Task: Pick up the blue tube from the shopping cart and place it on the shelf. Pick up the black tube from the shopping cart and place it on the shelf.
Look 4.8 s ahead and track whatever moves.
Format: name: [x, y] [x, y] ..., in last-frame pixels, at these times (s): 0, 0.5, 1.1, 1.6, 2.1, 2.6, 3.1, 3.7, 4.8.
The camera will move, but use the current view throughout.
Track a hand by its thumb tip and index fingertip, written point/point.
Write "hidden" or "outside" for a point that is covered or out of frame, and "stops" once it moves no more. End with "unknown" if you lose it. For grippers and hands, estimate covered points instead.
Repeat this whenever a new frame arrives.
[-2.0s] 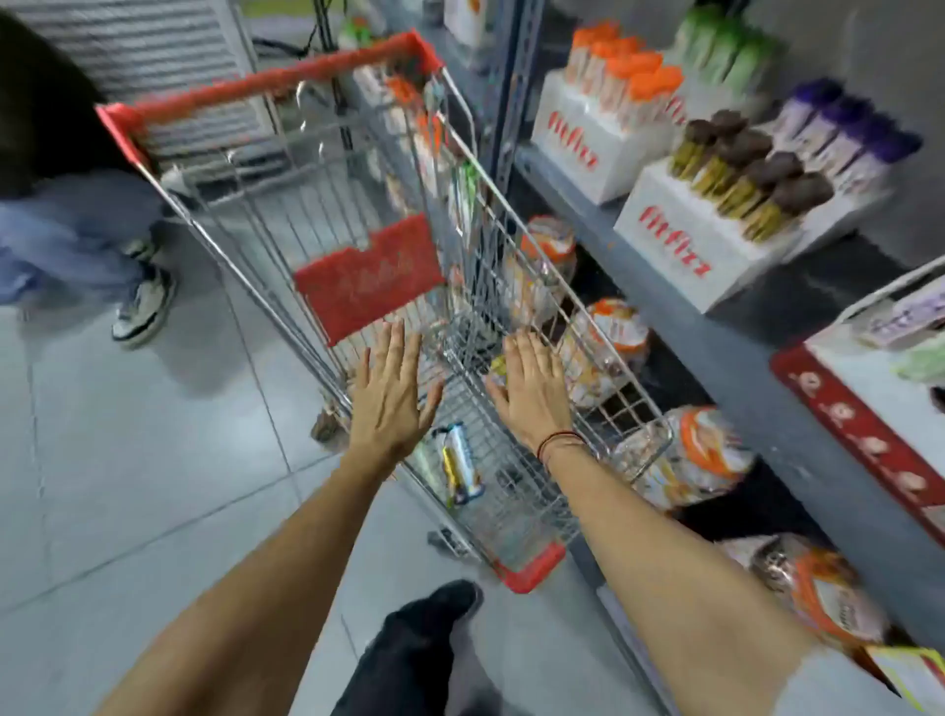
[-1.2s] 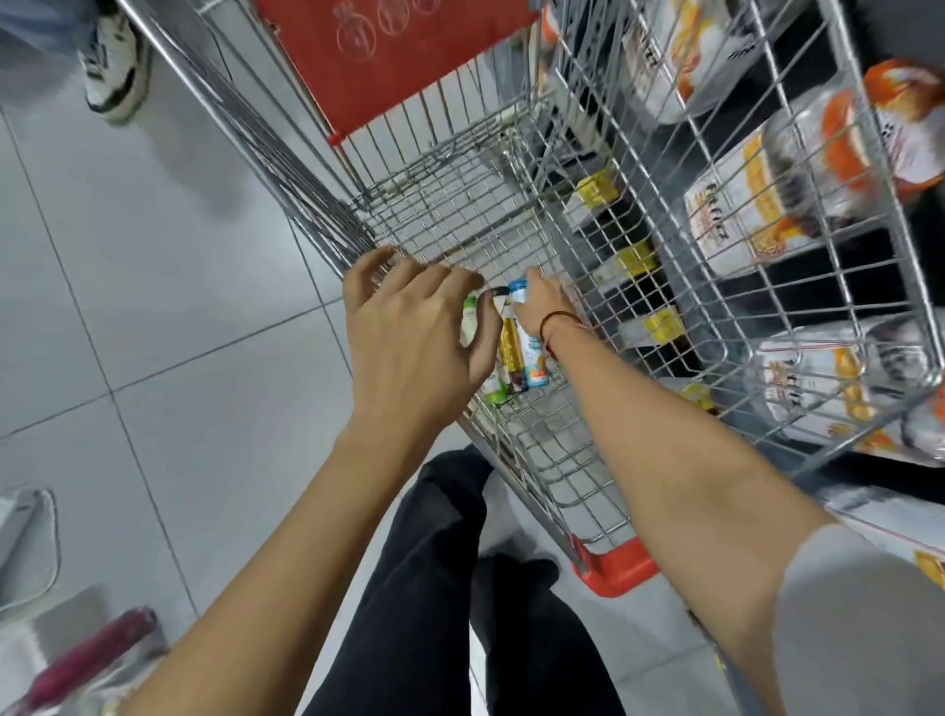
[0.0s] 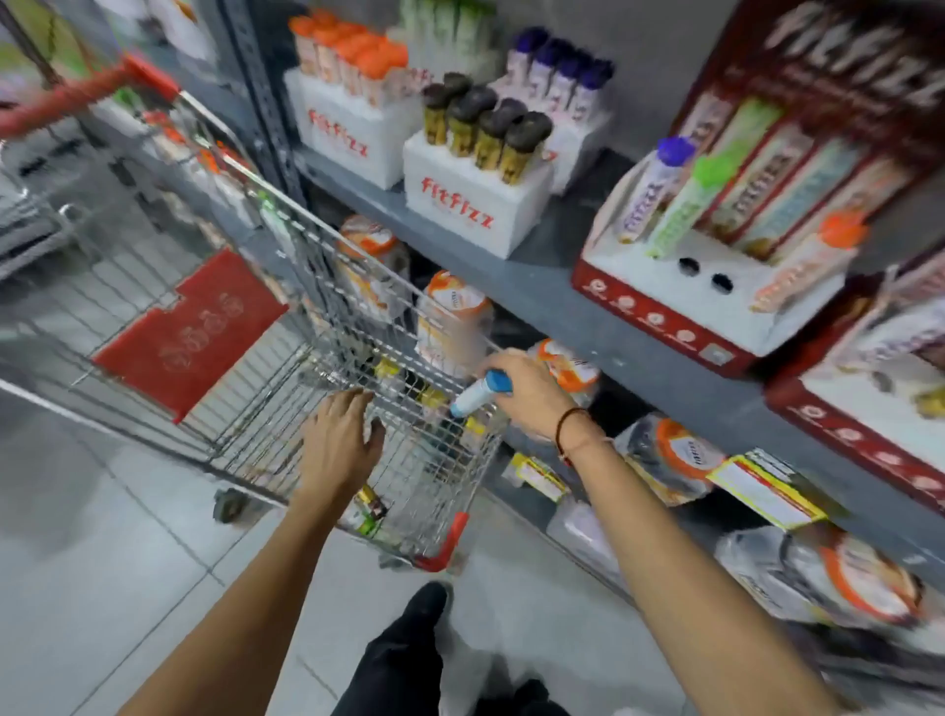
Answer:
blue-capped tube: [478, 393] [762, 387] [871, 401] [850, 271] [804, 227] [799, 234] [778, 247] [790, 248] [790, 248]
left hand: [375, 422]/[368, 396] [628, 377]/[630, 349] [652, 401]/[673, 360] [625, 381]/[640, 336] [627, 379]/[643, 334] [625, 379]/[643, 334] [626, 379]/[644, 335] [523, 343]/[532, 313] [295, 435]/[293, 425]
right hand: [507, 394]/[481, 377] [787, 384]/[764, 338] [862, 341]/[923, 348] [865, 222]/[892, 192] [811, 188]/[837, 157] [781, 206]/[815, 183] [757, 230]/[781, 202] [656, 287]/[663, 274] [336, 459]/[343, 451]

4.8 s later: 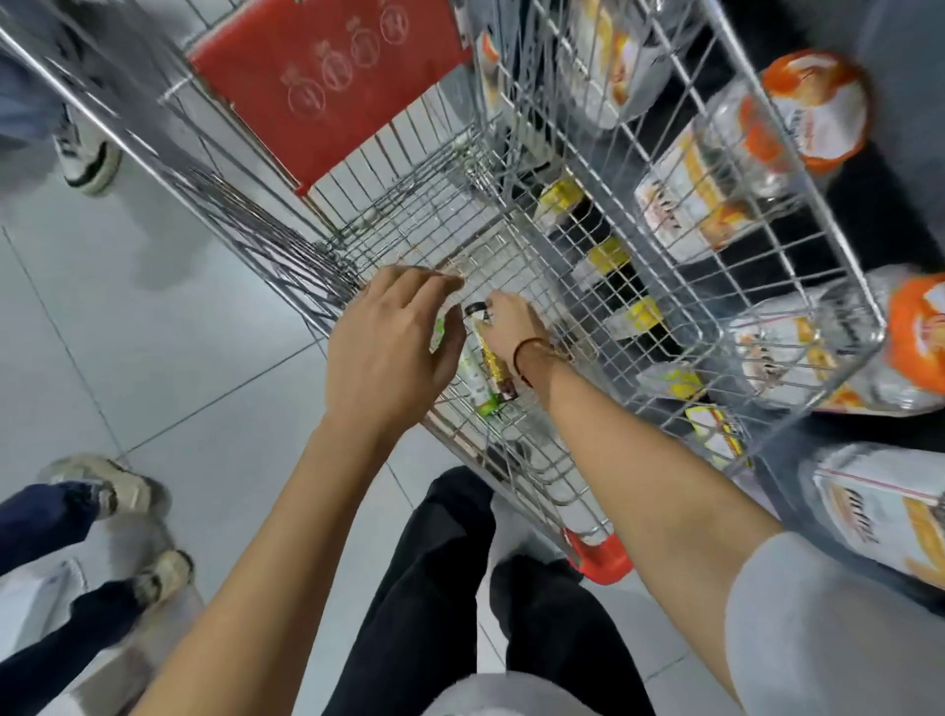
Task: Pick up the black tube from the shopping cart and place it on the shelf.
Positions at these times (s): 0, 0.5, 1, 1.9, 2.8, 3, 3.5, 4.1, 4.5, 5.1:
black-capped gold tube: [493, 359] [505, 356] [623, 316] outside outside outside hidden outside hidden hidden
left hand: [456, 306]/[455, 284] [455, 307]/[460, 291] [501, 323]/[509, 299] outside outside outside outside outside outside [526, 272]/[543, 221]
right hand: [478, 319]/[487, 308] [491, 323]/[499, 305] [657, 307]/[677, 263] unknown

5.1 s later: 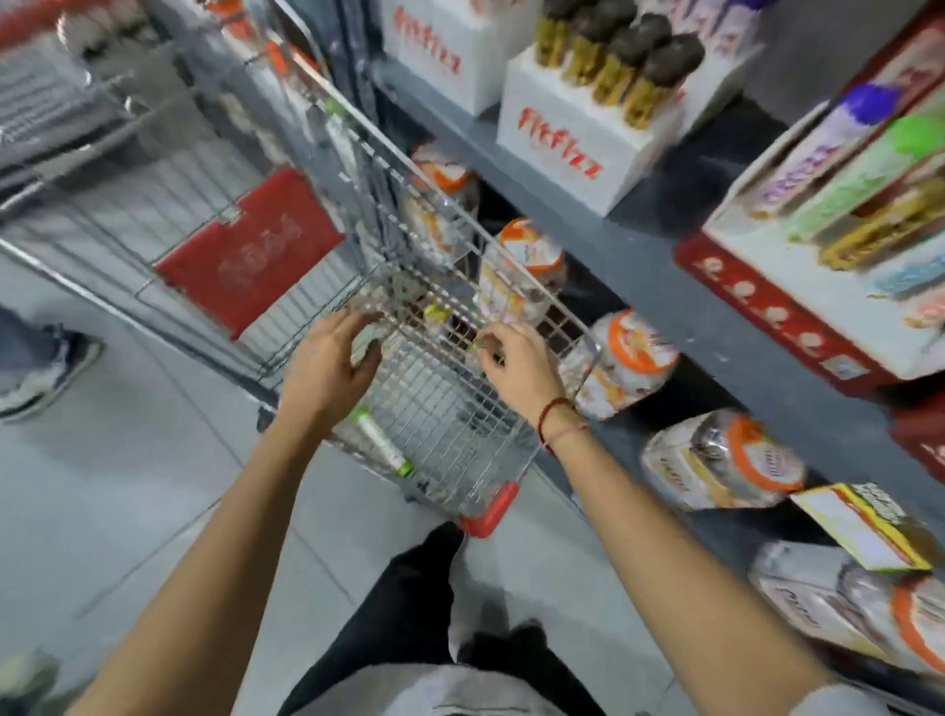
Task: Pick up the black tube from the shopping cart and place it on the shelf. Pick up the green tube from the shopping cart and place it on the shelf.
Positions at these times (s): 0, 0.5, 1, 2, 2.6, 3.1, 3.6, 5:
green-capped tube: [381, 440] [381, 440] [387, 444] [611, 377] outside outside outside outside
left hand: [376, 342]/[380, 317] [334, 366]/[334, 349] [336, 362]/[338, 353] [498, 352]/[505, 340] [842, 447]/[873, 429] [831, 490]/[891, 452] [831, 487]/[902, 450] [827, 488]/[903, 451]
right hand: [484, 352]/[482, 341] [375, 419]/[375, 419] [366, 422]/[365, 402] [616, 375]/[628, 346] outside outside outside outside

